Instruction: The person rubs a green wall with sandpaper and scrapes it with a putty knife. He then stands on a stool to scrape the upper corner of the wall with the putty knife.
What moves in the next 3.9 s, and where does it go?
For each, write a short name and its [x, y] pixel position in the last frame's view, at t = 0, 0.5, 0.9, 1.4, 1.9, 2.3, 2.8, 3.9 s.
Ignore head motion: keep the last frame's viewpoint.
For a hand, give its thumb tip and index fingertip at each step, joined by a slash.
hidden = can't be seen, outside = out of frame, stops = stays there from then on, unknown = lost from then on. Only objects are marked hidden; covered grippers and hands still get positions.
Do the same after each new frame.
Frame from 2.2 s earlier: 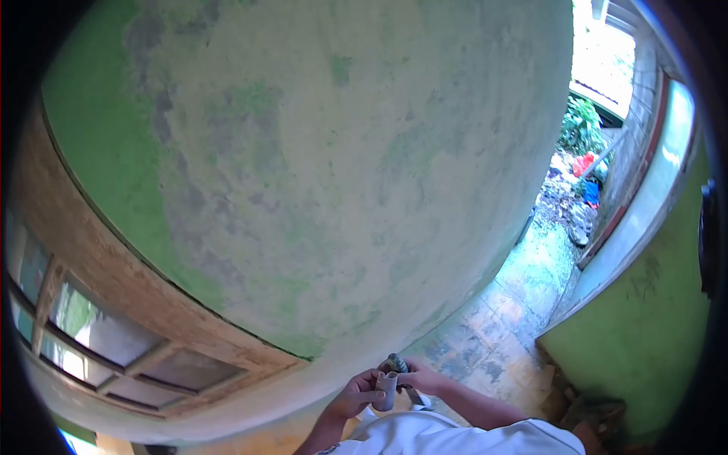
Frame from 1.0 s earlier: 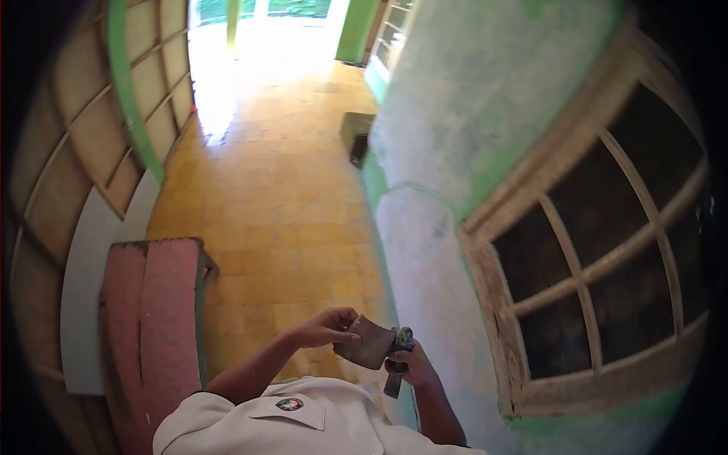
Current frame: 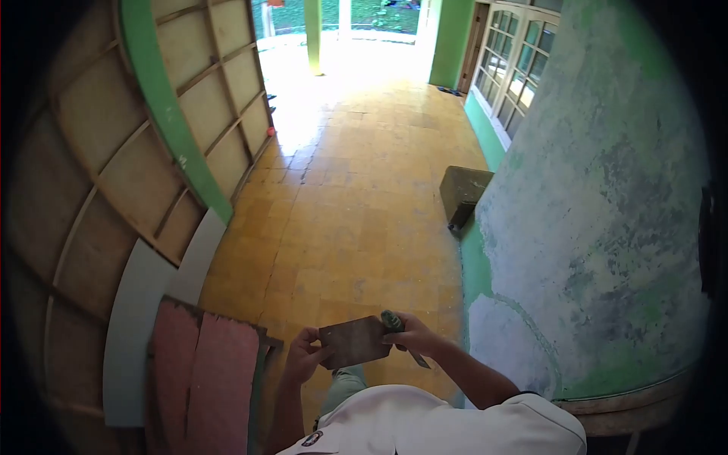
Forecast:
brown sandpaper sheet: [354, 342] [376, 213] [405, 166] [415, 134] [448, 109] [470, 107] [498, 110] [527, 104]
putty knife: [404, 338] [413, 218] [427, 167] [452, 143] [489, 107] [490, 112] [511, 121] [502, 121]
left hand: [332, 348]/[326, 338] [355, 210]/[355, 202] [391, 163]/[391, 159] [408, 131]/[408, 127] [442, 105]/[443, 103] [465, 103]/[466, 101] [495, 107]/[496, 105] [526, 101]/[528, 101]
right hand: [385, 340]/[383, 328] [398, 216]/[399, 207] [421, 169]/[423, 168] [448, 140]/[452, 145] [479, 107]/[485, 108] [494, 110]/[492, 112] [510, 120]/[509, 120] [505, 122]/[501, 121]

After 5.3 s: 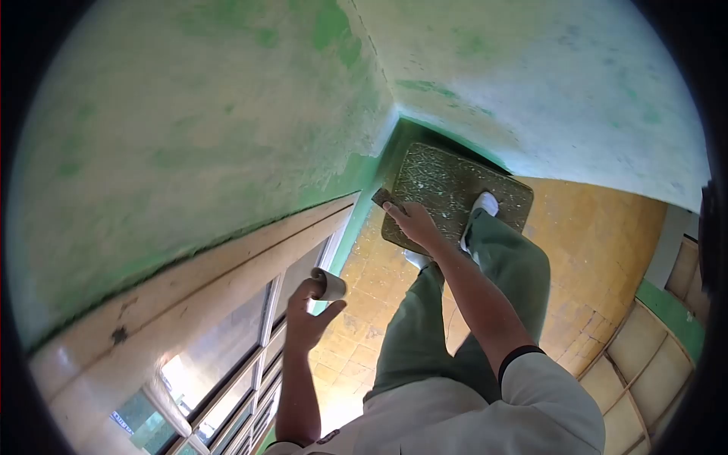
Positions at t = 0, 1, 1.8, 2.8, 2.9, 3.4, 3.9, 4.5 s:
brown sandpaper sheet: [329, 284] [375, 271] [378, 268] [380, 268] [379, 269] [379, 274] stops
putty knife: [388, 204] [356, 168] [363, 169] [377, 181] [363, 168] [364, 163] [370, 168] [376, 169]
left hand: [342, 301]/[329, 292] [380, 275]/[376, 273] [383, 272]/[378, 268] [385, 270]/[380, 267] [383, 272]/[378, 268] [383, 277]/[379, 276] stops
right hand: [388, 207]/[402, 223] [354, 171]/[363, 178] [362, 173]/[374, 184] [369, 180]/[383, 192] [363, 176]/[377, 188] [361, 169]/[376, 182] [364, 171]/[378, 184] [368, 172]/[384, 186]

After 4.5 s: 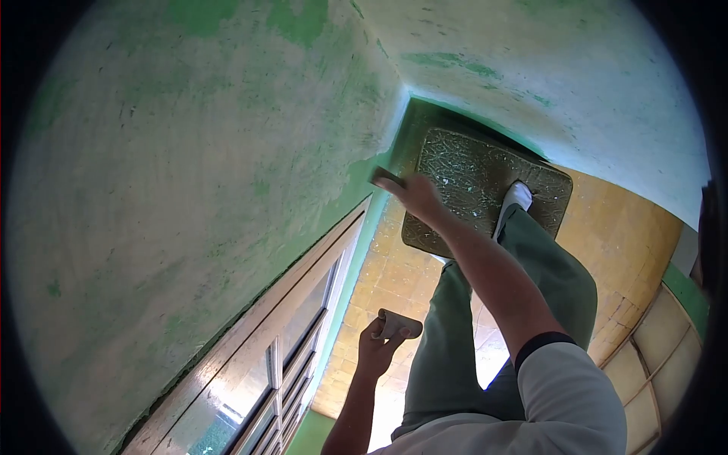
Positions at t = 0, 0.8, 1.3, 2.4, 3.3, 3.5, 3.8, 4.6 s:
putty knife: [388, 179] [401, 183] [369, 174] [395, 173] [397, 185] [372, 173] [403, 177] [405, 176]
right hand: [377, 186]/[400, 199] [388, 187]/[411, 201] [369, 183]/[391, 196] [382, 179]/[405, 195] [384, 186]/[406, 201] [365, 178]/[391, 194] [385, 180]/[407, 194] [391, 178]/[413, 192]

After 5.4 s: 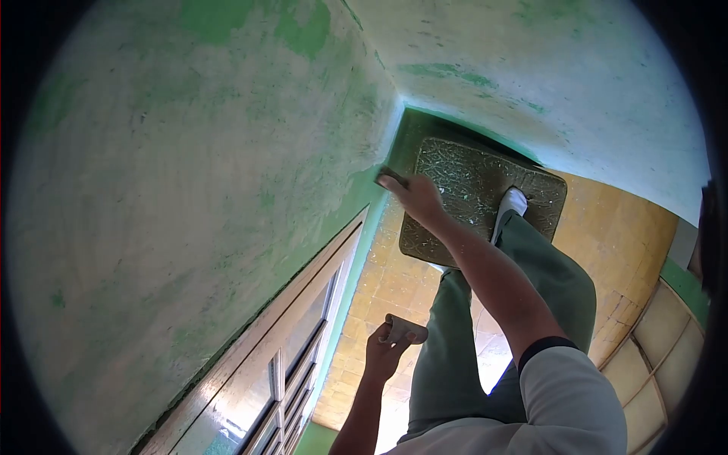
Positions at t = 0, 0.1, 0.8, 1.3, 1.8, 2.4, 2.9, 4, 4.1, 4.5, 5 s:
brown sandpaper sheet: [406, 330] [407, 331] [414, 337] [416, 342] [419, 345] [416, 348] [422, 350] [418, 359] [415, 359] stops
putty knife: [391, 179] [400, 190] [359, 203] [381, 204] [390, 204] [367, 200] [364, 197] [394, 214] [377, 205] [370, 203] [349, 207]
left hand: [412, 336]/[405, 326] [414, 336]/[407, 326] [420, 341]/[414, 333] [423, 346]/[416, 338] [426, 351]/[419, 342] [424, 352]/[417, 345] [430, 355]/[423, 348] [425, 364]/[418, 356] [422, 363]/[416, 356] [422, 364]/[416, 357] [423, 370]/[417, 361]
right hand: [379, 184]/[399, 201] [383, 189]/[405, 204] [351, 210]/[371, 221] [370, 211]/[391, 223] [377, 210]/[399, 220] [366, 209]/[388, 219] [356, 206]/[382, 218] [379, 217]/[400, 225] [370, 214]/[392, 223] [367, 212]/[389, 221] [344, 219]/[368, 227]

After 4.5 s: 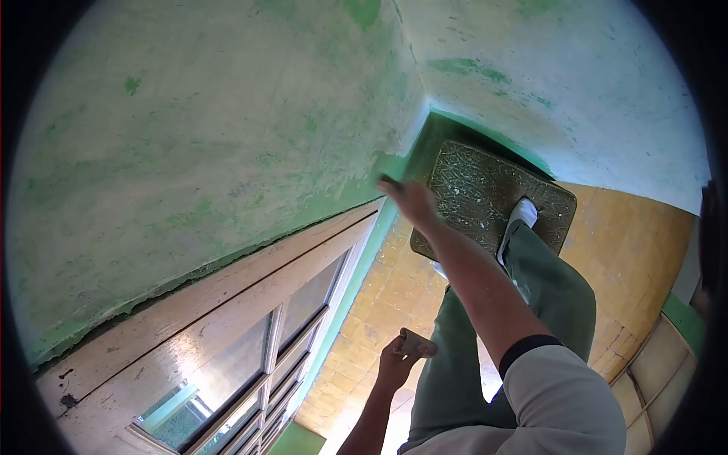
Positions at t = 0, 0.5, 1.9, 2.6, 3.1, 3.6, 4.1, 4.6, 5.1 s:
brown sandpaper sheet: [417, 344] [417, 348] [630, 424] hidden hidden hidden hidden hidden hidden
putty knife: [390, 183] [371, 179] [649, 411] hidden hidden hidden hidden hidden hidden
left hand: [424, 348]/[417, 342] [424, 353]/[418, 345] [635, 415]/[638, 405] unknown
right hand: [387, 189]/[405, 204] [365, 188]/[386, 203] [643, 423]/[644, 411] unknown

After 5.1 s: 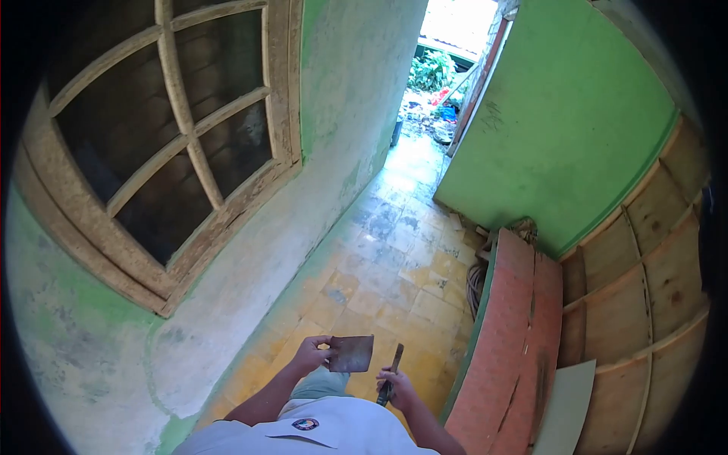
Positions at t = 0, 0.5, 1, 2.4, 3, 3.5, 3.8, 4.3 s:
brown sandpaper sheet: [350, 353] [428, 244] [438, 198] [427, 110] [417, 97] [413, 88] [417, 86] [421, 85]
putty knife: [390, 374] [457, 256] [459, 205] [434, 110] [425, 98] [422, 92] stops
left hand: [336, 352]/[340, 345] [417, 242]/[422, 238] [433, 198]/[434, 195] [425, 108]/[424, 109] [413, 95]/[412, 96] [410, 85]/[410, 85] [415, 82]/[414, 82] [417, 81]/[417, 81]
right hand: [382, 375]/[384, 369] [454, 269]/[454, 262] [465, 212]/[459, 209] [436, 110]/[431, 112] [424, 98]/[422, 98] [421, 92]/[420, 93] [423, 90]/[423, 91] [425, 88]/[424, 89]

